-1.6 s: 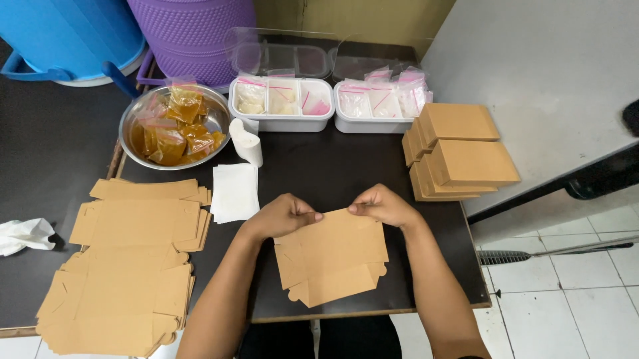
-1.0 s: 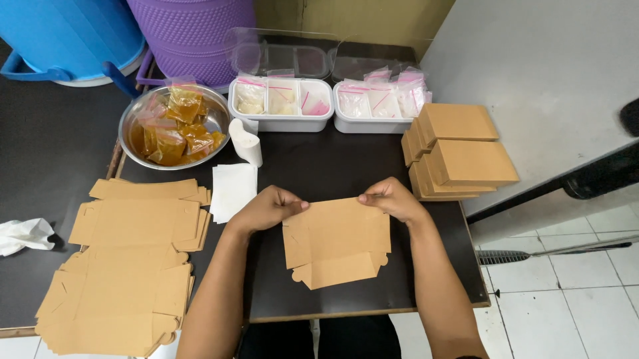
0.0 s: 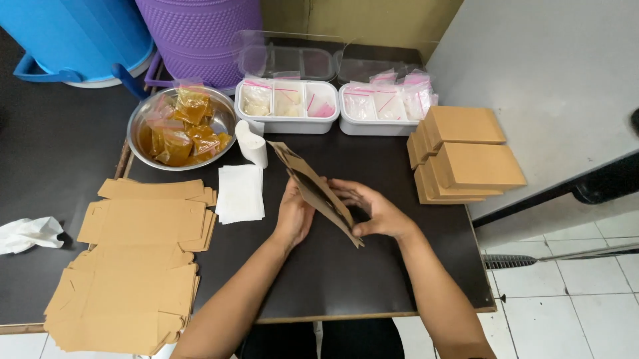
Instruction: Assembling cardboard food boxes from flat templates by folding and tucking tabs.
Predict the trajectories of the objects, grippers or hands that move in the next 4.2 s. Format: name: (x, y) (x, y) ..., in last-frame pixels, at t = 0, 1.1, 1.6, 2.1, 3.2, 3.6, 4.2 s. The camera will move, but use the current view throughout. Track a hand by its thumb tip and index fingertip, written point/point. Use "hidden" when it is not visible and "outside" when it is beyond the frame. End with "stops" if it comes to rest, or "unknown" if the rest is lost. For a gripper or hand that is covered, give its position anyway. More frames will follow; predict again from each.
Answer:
brown cardboard box template: (318, 193) (334, 217) (332, 230) (329, 238) (338, 256) (343, 258) (341, 260)
left hand: (311, 183)/(313, 176) (259, 159)/(303, 163) (304, 177)/(304, 165) (277, 165)/(300, 163) (328, 197)/(325, 191) (334, 201)/(332, 199) (334, 198)/(333, 196)
right hand: (353, 238)/(335, 180) (374, 173)/(378, 167) (372, 183)/(367, 169) (362, 192)/(365, 178) (354, 196)/(352, 194) (345, 197)/(346, 195) (351, 202)/(349, 206)

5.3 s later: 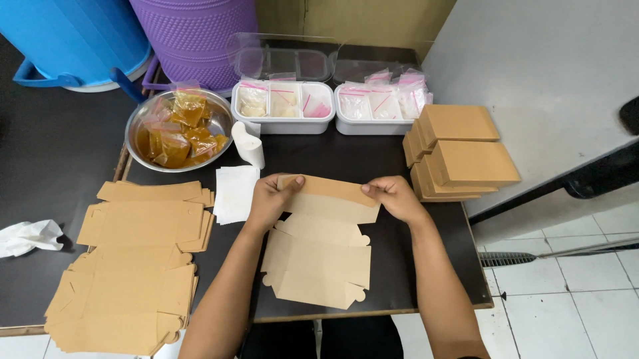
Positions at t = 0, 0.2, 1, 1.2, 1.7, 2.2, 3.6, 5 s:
brown cardboard box template: (321, 239) (321, 233) (324, 233) (324, 238) (332, 246) (332, 240) (333, 234) (334, 245)
left hand: (303, 179)/(304, 182) (297, 173)/(297, 180) (292, 179)/(288, 183) (303, 179)/(299, 183) (313, 189)/(308, 191) (309, 183)/(304, 187) (292, 176)/(304, 171) (299, 177)/(301, 174)
right hand: (363, 187)/(360, 192) (350, 203)/(357, 165) (373, 169)/(364, 175) (370, 172)/(362, 169) (360, 181)/(363, 184) (355, 181)/(358, 176) (351, 187)/(358, 177) (348, 190)/(355, 190)

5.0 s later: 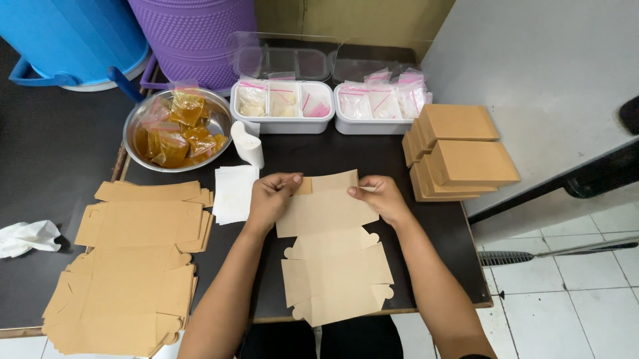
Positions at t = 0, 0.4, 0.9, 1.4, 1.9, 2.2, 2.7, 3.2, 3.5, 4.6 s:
brown cardboard box template: (333, 245) (335, 226) (331, 227) (335, 222) (340, 218) (341, 216) (334, 219) (327, 224) (332, 224) (321, 212)
left hand: (299, 177)/(301, 174) (279, 165)/(304, 166) (307, 177)/(313, 181) (313, 184)/(321, 187) (313, 196)/(311, 210) (317, 202)/(321, 205) (322, 198)/(297, 162) (319, 198)/(298, 161) (322, 201)/(302, 162) (306, 188)/(288, 155)
right hand: (348, 190)/(355, 190) (362, 179)/(367, 180) (358, 180)/(363, 180) (356, 174)/(363, 174) (366, 170)/(371, 172) (367, 168)/(372, 170) (356, 172)/(358, 170) (362, 176)/(354, 172) (358, 177)/(359, 181) (343, 194)/(346, 192)

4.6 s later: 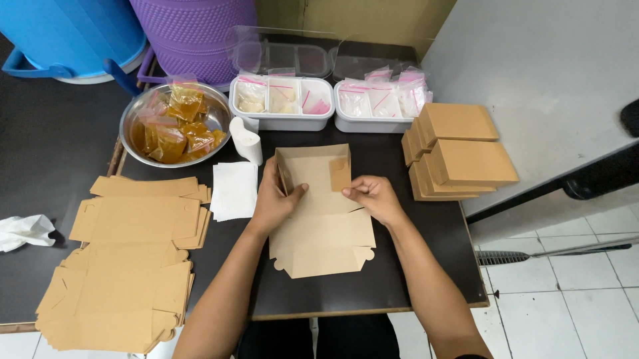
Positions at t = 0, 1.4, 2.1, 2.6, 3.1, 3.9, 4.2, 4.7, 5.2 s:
brown cardboard box template: (319, 209) (319, 206) (319, 201) (323, 209) (344, 194) (340, 199) (342, 198) (343, 195) (352, 172)
left hand: (305, 186)/(288, 152) (304, 182)/(281, 151) (302, 179)/(277, 149) (318, 188)/(292, 152) (301, 186)/(316, 183) (314, 198)/(316, 200) (321, 201)/(321, 198) (320, 201)/(317, 183) (294, 171)/(317, 177)
right hand: (342, 192)/(345, 189) (341, 210)/(345, 200) (343, 189)/(345, 190) (345, 194)/(344, 169) (377, 164)/(373, 155) (369, 167)/(365, 158) (372, 166)/(368, 158) (374, 164)/(370, 156) (402, 155)/(393, 151)

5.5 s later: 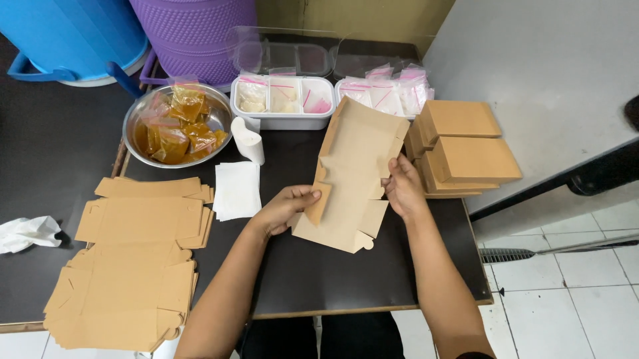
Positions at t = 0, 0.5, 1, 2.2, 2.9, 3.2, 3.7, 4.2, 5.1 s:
brown cardboard box template: (354, 177) (354, 184) (356, 186) (354, 184) (322, 195) (308, 184) (316, 189) stops
left hand: (323, 192)/(330, 194) (323, 201)/(329, 206) (324, 216)/(329, 217) (324, 201)/(331, 200) (307, 176)/(300, 161) (296, 166)/(289, 152) (301, 168)/(295, 159) (297, 169)/(292, 162) (304, 173)/(298, 162)
right hand: (393, 156)/(386, 151) (392, 159)/(383, 155) (394, 160)/(385, 154) (391, 161)/(382, 154) (388, 163)/(361, 156) (350, 191)/(341, 184) (338, 194)/(341, 198) (340, 209)/(350, 215) (341, 197)/(346, 210)

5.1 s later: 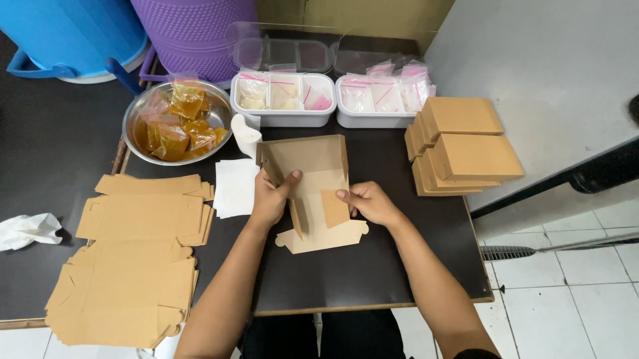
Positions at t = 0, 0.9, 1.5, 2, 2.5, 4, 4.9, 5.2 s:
brown cardboard box template: (313, 189) (284, 165) (282, 166) (272, 159) (272, 158) (369, 179) stops
left hand: (302, 169)/(296, 158) (271, 153)/(259, 142) (267, 152)/(256, 143) (260, 149)/(248, 141) (259, 150)/(246, 143) (311, 178)/(333, 184) (331, 190)/(340, 194) (332, 188)/(341, 194)
right hand: (339, 194)/(344, 206) (339, 184)/(332, 184) (337, 184)/(331, 186) (338, 186)/(331, 194) (339, 186)/(332, 194) (389, 151)/(390, 142) (386, 156)/(389, 148) (390, 157)/(393, 150)

